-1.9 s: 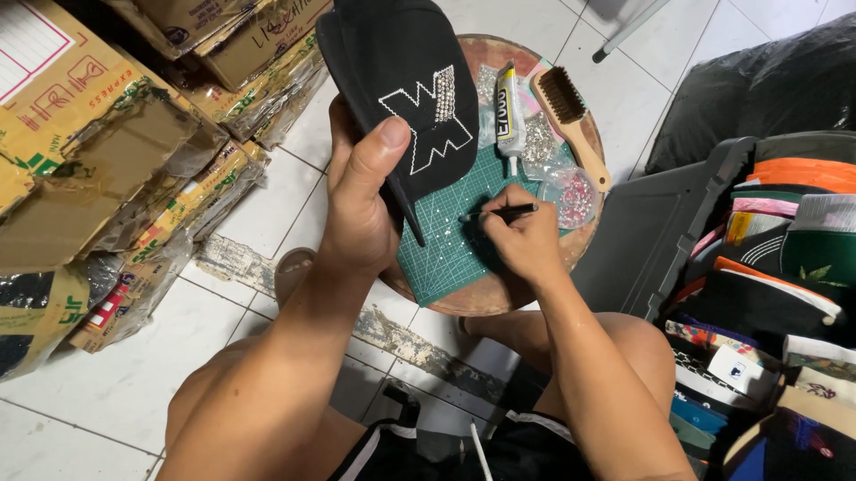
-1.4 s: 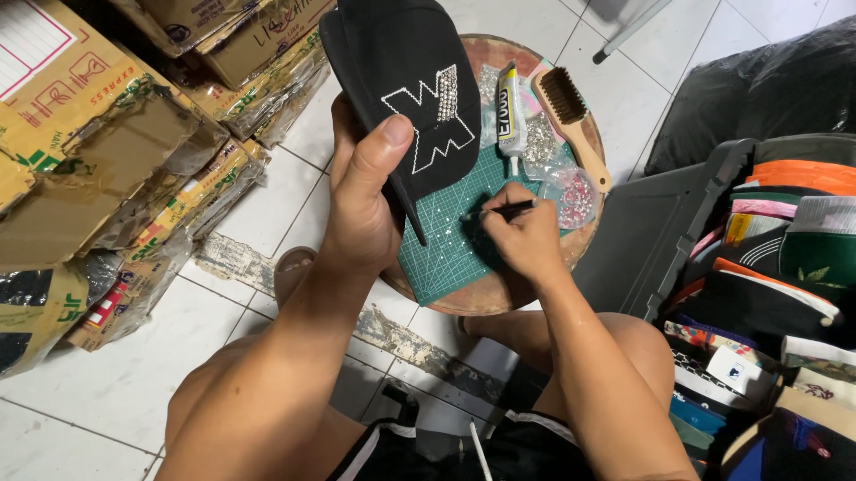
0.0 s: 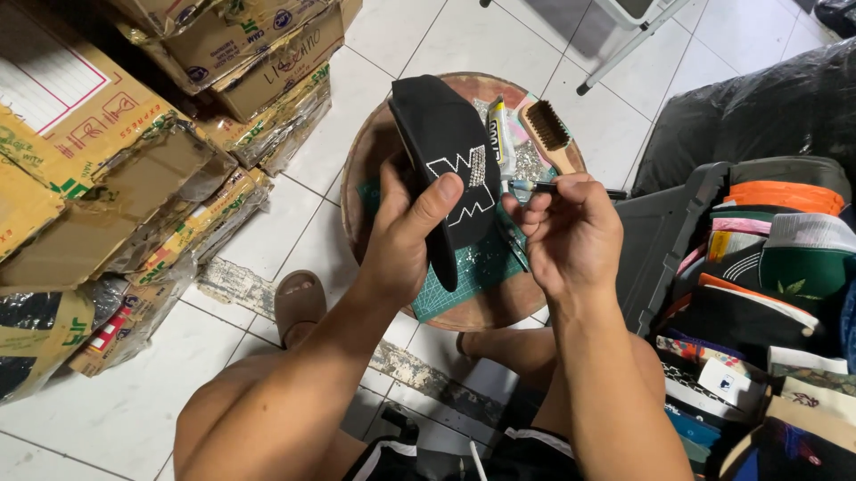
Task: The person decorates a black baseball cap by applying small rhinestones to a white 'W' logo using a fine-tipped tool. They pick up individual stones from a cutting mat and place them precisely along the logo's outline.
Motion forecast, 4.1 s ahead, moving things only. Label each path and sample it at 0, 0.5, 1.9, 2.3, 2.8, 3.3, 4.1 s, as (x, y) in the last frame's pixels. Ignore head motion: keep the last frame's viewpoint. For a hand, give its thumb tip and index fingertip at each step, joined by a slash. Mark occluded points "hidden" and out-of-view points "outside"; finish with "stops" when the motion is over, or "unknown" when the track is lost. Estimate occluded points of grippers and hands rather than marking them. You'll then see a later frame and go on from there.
black baseball cap with white logo: (445, 163) (448, 171) (395, 133) (397, 136) (398, 140) (400, 141) (429, 164)
black rhinestone picker pen with blue tip: (551, 188) (553, 199) (534, 221) (500, 229) (497, 227) (499, 224) (545, 211)
left hand: (462, 186)/(437, 150) (472, 189)/(442, 155) (386, 137)/(375, 124) (392, 138)/(380, 127) (391, 150)/(398, 132) (395, 152)/(398, 135) (449, 177)/(419, 154)
right hand: (571, 183)/(565, 183) (542, 194)/(545, 192) (520, 218)/(523, 214) (481, 229)/(481, 224) (482, 231)/(482, 231) (486, 226)/(484, 227) (562, 208)/(554, 215)

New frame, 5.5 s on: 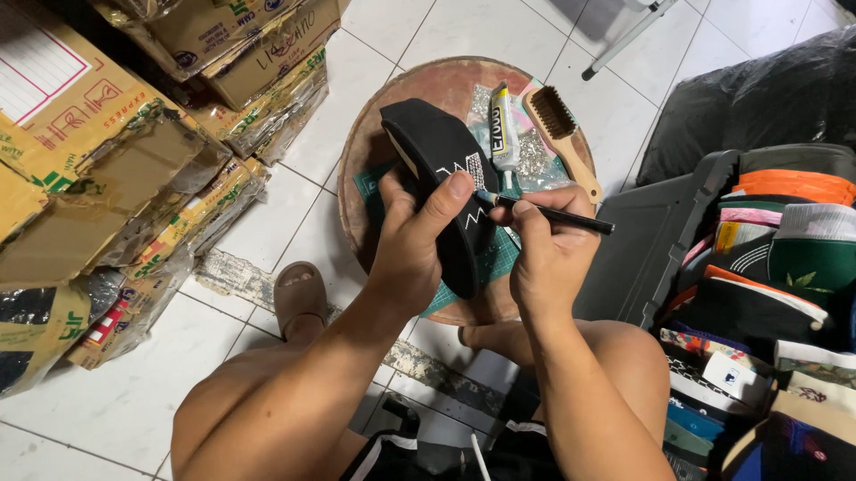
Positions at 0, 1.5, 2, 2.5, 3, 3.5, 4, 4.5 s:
black baseball cap with white logo: (441, 180) (449, 148) (454, 134) stops
black rhinestone picker pen with blue tip: (546, 212) (558, 245) (541, 262) (540, 259) (541, 256) (555, 254) (540, 252) (545, 254)
left hand: (472, 179)/(436, 164) (481, 213)/(449, 148) (470, 250)/(441, 144) (474, 249)/(441, 141) (472, 249)/(437, 148) stops
right hand: (524, 201)/(529, 199) (533, 227)/(546, 227) (515, 239)/(526, 238) (515, 236)/(523, 234) (516, 233)/(524, 232) (534, 234)/(544, 236) (514, 230)/(523, 231) (519, 231)/(529, 233)

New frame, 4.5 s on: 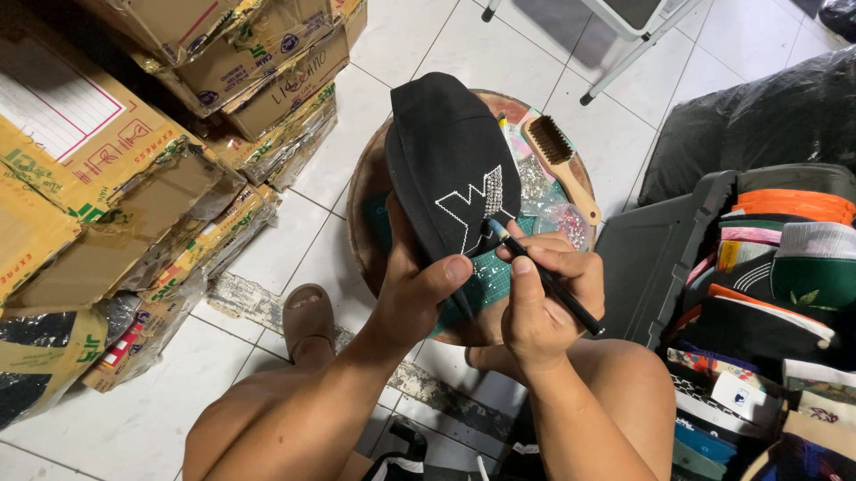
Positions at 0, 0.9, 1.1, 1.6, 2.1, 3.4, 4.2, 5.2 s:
black baseball cap with white logo: (451, 171) (452, 169) (450, 176) (454, 214) (456, 218) (443, 202) (419, 151) (398, 188)
black rhinestone picker pen with blue tip: (544, 277) (548, 274) (593, 282) (597, 254) (577, 262) (658, 304) (554, 232) (516, 217)
left hand: (474, 270)/(442, 183) (477, 269)/(445, 183) (470, 252)/(450, 171) (412, 234)/(446, 188) (474, 310)/(441, 205) (403, 251)/(426, 194) (400, 206)/(378, 171) (409, 251)/(397, 213)
right hand: (519, 255)/(529, 256) (524, 254)/(532, 253) (576, 263)/(592, 259) (539, 230)/(579, 212) (496, 242)/(556, 215) (600, 267)/(648, 256) (531, 251)/(553, 232) (490, 345)/(487, 328)

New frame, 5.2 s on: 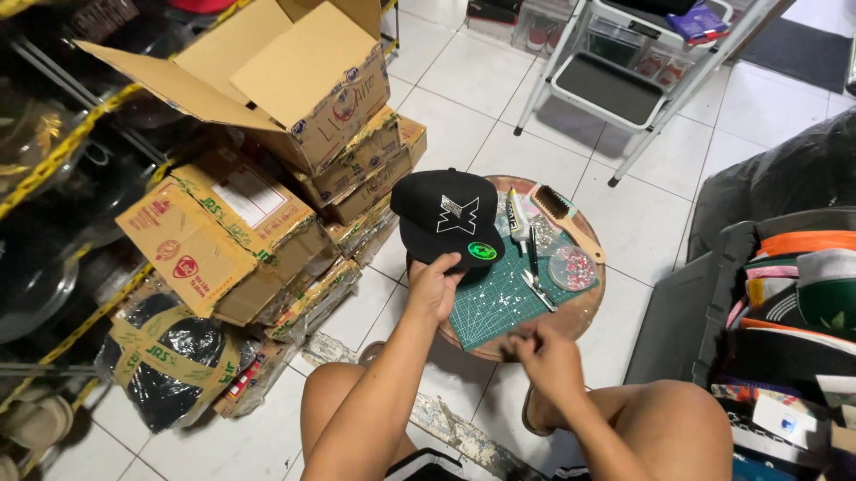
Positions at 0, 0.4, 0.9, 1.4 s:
black baseball cap with white logo: (447, 219) (433, 243) (450, 259) (465, 262)
left hand: (454, 259)/(448, 237) (457, 276)/(445, 256) (472, 297)/(460, 273) (487, 305)/(473, 277)
right hand: (523, 343)/(522, 332) (514, 406)/(514, 400) (515, 422)/(516, 410) (514, 427)/(515, 412)

